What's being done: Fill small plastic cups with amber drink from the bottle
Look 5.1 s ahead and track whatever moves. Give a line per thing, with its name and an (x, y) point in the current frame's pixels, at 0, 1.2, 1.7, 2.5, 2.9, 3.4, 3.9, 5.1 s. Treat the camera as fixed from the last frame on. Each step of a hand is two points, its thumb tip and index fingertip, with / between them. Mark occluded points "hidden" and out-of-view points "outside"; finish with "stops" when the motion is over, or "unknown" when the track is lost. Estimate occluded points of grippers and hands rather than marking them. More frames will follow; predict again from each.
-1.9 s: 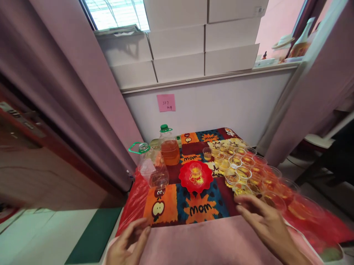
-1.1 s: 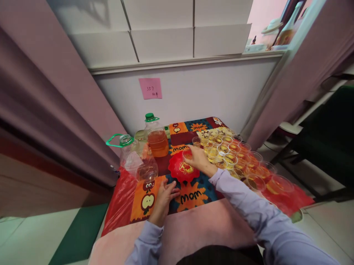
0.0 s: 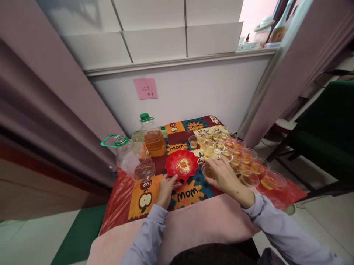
red scalloped plastic bowl: (182, 166) (182, 166) (182, 166) (182, 166) (182, 166) (182, 166) (182, 166) (180, 177)
small clear plastic cup: (209, 171) (210, 177) stops
right hand: (207, 176)/(202, 161) (208, 181)/(205, 171) (196, 173)/(194, 151) (196, 135)/(189, 105) (194, 138)/(191, 107) (238, 176)/(242, 167) (229, 183)/(232, 169) (187, 196)/(178, 190)

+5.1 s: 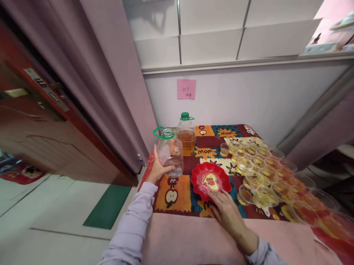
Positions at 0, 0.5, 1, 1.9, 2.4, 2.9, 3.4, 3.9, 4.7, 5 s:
clear uncapped bottle with green handle: (170, 154) (202, 162) (211, 162) stops
small clear plastic cup: (246, 195) (246, 195) (246, 195) (245, 191) (239, 191) (232, 195) (230, 198) (195, 217) (173, 222) (207, 208)
small clear plastic cup: (265, 197) (265, 197) (265, 197) (265, 196) (278, 192) (250, 187) (243, 190) (222, 214) (172, 185) (172, 185)
left hand: (175, 165)/(156, 144) (211, 174)/(184, 149) (216, 178)/(191, 150) (253, 198)/(245, 185) (250, 200)/(238, 184) (246, 205)/(234, 188) (245, 207)/(230, 188) (207, 229)/(193, 207) (185, 233)/(171, 212) (221, 220)/(202, 196)
right hand: (215, 203)/(206, 194) (213, 198)/(204, 195) (253, 220)/(247, 210) (263, 197)/(265, 185) (268, 198)/(272, 177) (253, 191)/(240, 173) (247, 193)/(228, 182) (216, 220)/(218, 204) (182, 211)/(188, 189) (219, 240)/(212, 192)

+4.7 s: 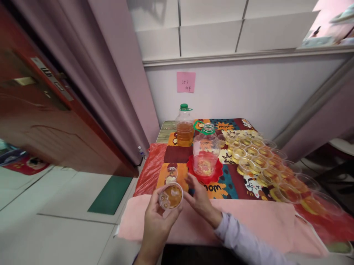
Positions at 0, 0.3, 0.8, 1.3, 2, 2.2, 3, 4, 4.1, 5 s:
small clear plastic cup: (171, 197) (202, 184) (235, 157) (228, 114) (220, 117) (220, 115) (222, 115) (216, 117) (215, 118) (161, 170)
left hand: (181, 203)/(169, 188) (212, 192)/(197, 175) (225, 187)/(209, 165) (210, 198)/(210, 193) (210, 198)/(211, 197) (209, 199)/(211, 198) (210, 198)/(211, 197) (209, 199)/(211, 197) (209, 199)/(212, 196) (174, 169)/(160, 161)
right hand: (180, 191)/(186, 173) (209, 204)/(206, 172) (230, 165)/(227, 148) (223, 121)/(223, 108) (217, 125)/(216, 109) (217, 125)/(215, 107) (218, 122)/(211, 104) (214, 120)/(200, 113) (214, 119)/(199, 115) (213, 206)/(210, 192)

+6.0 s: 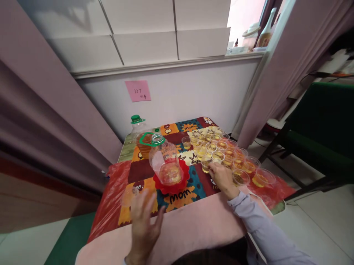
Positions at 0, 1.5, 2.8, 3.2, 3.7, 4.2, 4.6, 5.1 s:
small clear plastic cup: (206, 166) (183, 183) (155, 202) (111, 260) outside (84, 247) (145, 202) (163, 157)
small clear plastic cup: (241, 179) (237, 171) (164, 183) (135, 193) (131, 202) (126, 193) stops
left hand: (162, 208)/(155, 194) (193, 188)/(183, 172) (172, 205)/(163, 187) (130, 263)/(121, 239) outside/(88, 260) (113, 243)/(102, 221) (161, 209)/(146, 188) (174, 197)/(163, 178)
right hand: (210, 168)/(208, 170) (228, 177)/(234, 164) (170, 183)/(153, 178) (131, 207)/(133, 178) (130, 214)/(128, 191) (131, 206)/(137, 179) (140, 217)/(149, 182) (161, 168)/(163, 150)

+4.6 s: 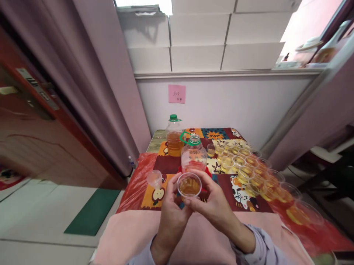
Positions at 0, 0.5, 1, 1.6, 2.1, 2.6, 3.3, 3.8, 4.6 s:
small clear plastic cup: (189, 186) (213, 153) (209, 128) (205, 128) (208, 129) (207, 128) (205, 127) (202, 128) (208, 198)
left hand: (198, 198)/(182, 177) (206, 193)/(195, 173) (189, 213)/(187, 205) (189, 215)/(189, 207) (190, 216)/(190, 208) (189, 215)/(188, 208) (190, 215)/(189, 209) (189, 215)/(190, 209) (207, 220)/(198, 191)
right hand: (181, 198)/(187, 172) (206, 162)/(206, 147) (205, 135)/(203, 124) (203, 137)/(200, 121) (205, 137)/(200, 120) (204, 135)/(197, 118) (205, 134)/(194, 118) (204, 133)/(189, 121) (202, 206)/(205, 189)

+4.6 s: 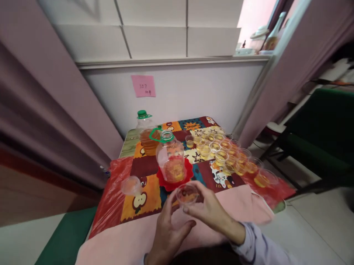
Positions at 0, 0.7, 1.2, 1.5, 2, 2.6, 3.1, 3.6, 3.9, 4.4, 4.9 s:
small clear plastic cup: (187, 197) (183, 207) (118, 184) (128, 188) (130, 187) (132, 187) (127, 188) (128, 188) (128, 188) (128, 188) (126, 189)
small clear plastic cup: (233, 164) (233, 164) (233, 171) (230, 165) (187, 126) (175, 122) (173, 124) (172, 125) (171, 125) (168, 128) (183, 174)
left hand: (190, 218)/(178, 192) (192, 212)/(180, 198) (131, 180)/(114, 179) (137, 186)/(120, 181) (131, 185)/(128, 179) (141, 187)/(128, 182) (143, 187)/(114, 184) (144, 188)/(110, 186) (144, 188)/(108, 187) (144, 188)/(108, 188) (177, 207)/(158, 186)
right hand: (182, 207)/(183, 188) (227, 169)/(235, 159) (228, 171)/(234, 164) (220, 166)/(231, 155) (180, 136)/(188, 119) (175, 131)/(169, 116) (176, 131)/(164, 116) (177, 129)/(162, 117) (177, 129)/(159, 118) (174, 128)/(152, 125) (178, 179)/(183, 161)

